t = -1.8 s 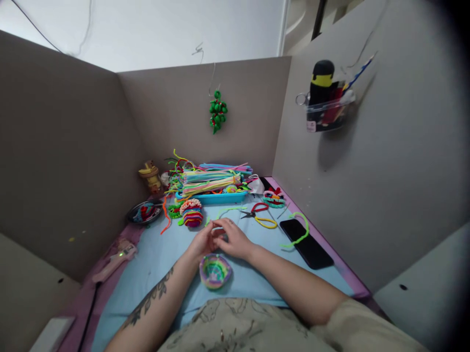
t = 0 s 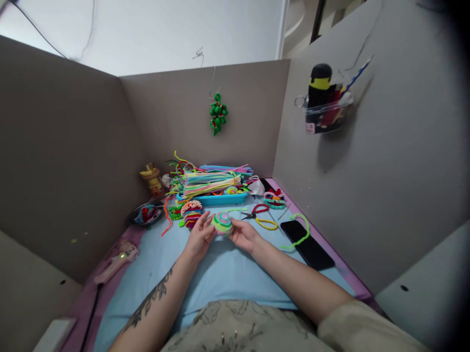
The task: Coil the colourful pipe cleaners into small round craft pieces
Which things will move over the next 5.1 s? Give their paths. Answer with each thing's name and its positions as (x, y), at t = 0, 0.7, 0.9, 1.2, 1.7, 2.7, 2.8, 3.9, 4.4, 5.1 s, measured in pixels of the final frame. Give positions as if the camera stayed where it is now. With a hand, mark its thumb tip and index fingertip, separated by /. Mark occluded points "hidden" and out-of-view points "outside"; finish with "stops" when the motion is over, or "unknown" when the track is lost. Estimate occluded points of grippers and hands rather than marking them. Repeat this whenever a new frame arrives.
pastel rainbow coiled pipe cleaner dome: (222, 224) (224, 223) (222, 227) (222, 227) (224, 235) (225, 236) (224, 234) (245, 210) (221, 239) (210, 221)
left hand: (216, 227)/(211, 213) (215, 224)/(211, 215) (221, 229)/(224, 225) (222, 233)/(225, 228) (221, 252)/(227, 228) (219, 229)/(218, 234) (219, 228)/(219, 227) (216, 226)/(216, 221) (218, 228)/(218, 224) (205, 221)/(205, 213)
right hand: (229, 219)/(226, 217) (221, 238)/(225, 209) (219, 244)/(220, 215) (230, 222)/(225, 213) (232, 250)/(220, 222) (225, 235)/(223, 228) (225, 231)/(224, 225) (252, 201)/(252, 199) (224, 226)/(223, 223) (223, 216)/(223, 208)

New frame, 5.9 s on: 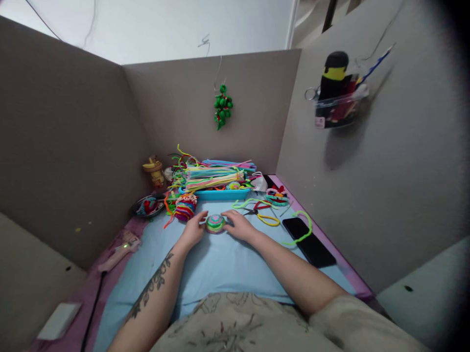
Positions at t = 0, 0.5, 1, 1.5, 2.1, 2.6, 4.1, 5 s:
left hand: (204, 228)/(209, 214) (201, 225)/(205, 210) (218, 237)/(216, 208) (214, 221)/(210, 205) (211, 230)/(212, 210) (210, 228)/(209, 208) (209, 220)/(209, 208) (223, 233)/(221, 214)
right hand: (225, 227)/(219, 216) (230, 223)/(221, 214) (225, 225)/(223, 213) (225, 223)/(225, 211) (222, 230)/(218, 217) (223, 228)/(218, 215) (220, 224)/(217, 211) (226, 210)/(222, 211)

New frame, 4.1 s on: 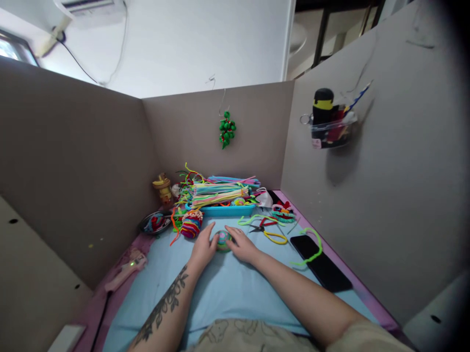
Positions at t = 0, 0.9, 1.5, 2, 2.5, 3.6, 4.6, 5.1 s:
long mint green pipe cleaner: hidden hidden hidden hidden hidden (210, 193) (185, 274) (182, 252)
left hand: (216, 236)/(216, 224) (230, 251)/(228, 230) (228, 253)/(224, 225) (227, 252)/(227, 230) (228, 251)/(229, 231) (218, 234)/(216, 221) (232, 243)/(232, 241) (228, 239)/(227, 239)
right hand: (227, 241)/(224, 227) (233, 226)/(229, 227) (222, 204)/(219, 197) (219, 204)/(220, 204) (219, 199)/(219, 200) (225, 194)/(221, 195) (233, 243)/(230, 248) (234, 247)/(234, 250)

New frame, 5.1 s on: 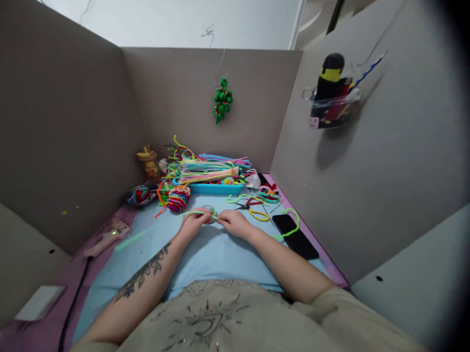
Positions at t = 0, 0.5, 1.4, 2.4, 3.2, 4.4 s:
long mint green pipe cleaner: (165, 224) (184, 222) (177, 227) stops
red and yellow handled scissors: (253, 208) (253, 208) (253, 208) (253, 208) (256, 212) (260, 193)
left hand: (212, 214)/(211, 214) (217, 225)/(220, 223) (213, 221)/(217, 220) (214, 224)/(217, 225) stops
right hand: (218, 221)/(217, 224) (220, 218)/(222, 224) (240, 211)/(230, 210) (239, 205)/(233, 203) (242, 210)/(242, 206) (257, 191)/(259, 186)

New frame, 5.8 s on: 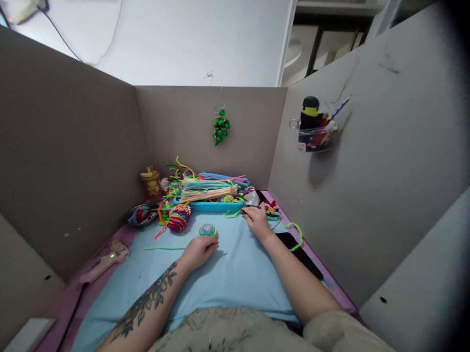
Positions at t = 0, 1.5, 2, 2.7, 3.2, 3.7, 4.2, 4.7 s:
long mint green pipe cleaner: (179, 248) (179, 248) (180, 248) (179, 247) (179, 248) (172, 256) stops
red and yellow handled scissors: (254, 215) (263, 206) (259, 221) stops
thin metal rod: hidden hidden hidden hidden hidden (216, 220) (214, 221) (211, 228)
left hand: (217, 246)/(219, 247) (217, 246)/(220, 247) (217, 246)/(220, 247) (218, 246)/(220, 247) (216, 243)/(219, 243) (210, 234)/(213, 232) (210, 234)/(212, 232) (214, 238)/(217, 239)
right hand: (244, 214)/(240, 211) (257, 206)/(256, 211) (252, 223)/(260, 225) (233, 229)/(230, 230) (231, 232)/(231, 231) (227, 229)/(219, 221) (224, 230)/(216, 224) (217, 236)/(213, 232)

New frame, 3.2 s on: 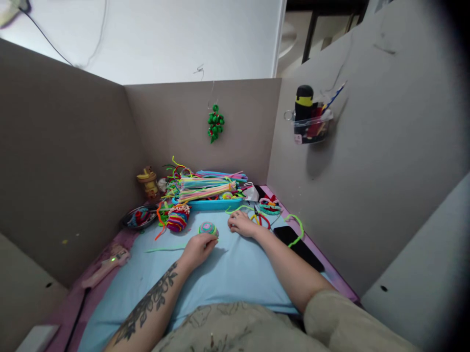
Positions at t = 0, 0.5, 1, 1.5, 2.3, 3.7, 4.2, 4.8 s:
long mint green pipe cleaner: (179, 248) (172, 256) (173, 257) (175, 256) (174, 257) (177, 261) (173, 265) (172, 266)
thin metal rod: hidden (213, 218) (212, 219) (209, 227) (209, 226) hidden hidden (200, 225)
left hand: (216, 241)/(219, 241) (209, 232)/(212, 230) (209, 232)/(211, 230) (214, 236)/(217, 236) (213, 235)/(215, 237) (215, 231)/(216, 237) (212, 230)/(212, 237) (212, 232)/(212, 238)
right hand: (230, 229)/(230, 228) (225, 227)/(216, 219) (223, 227)/(215, 222) (217, 234)/(212, 230) stops

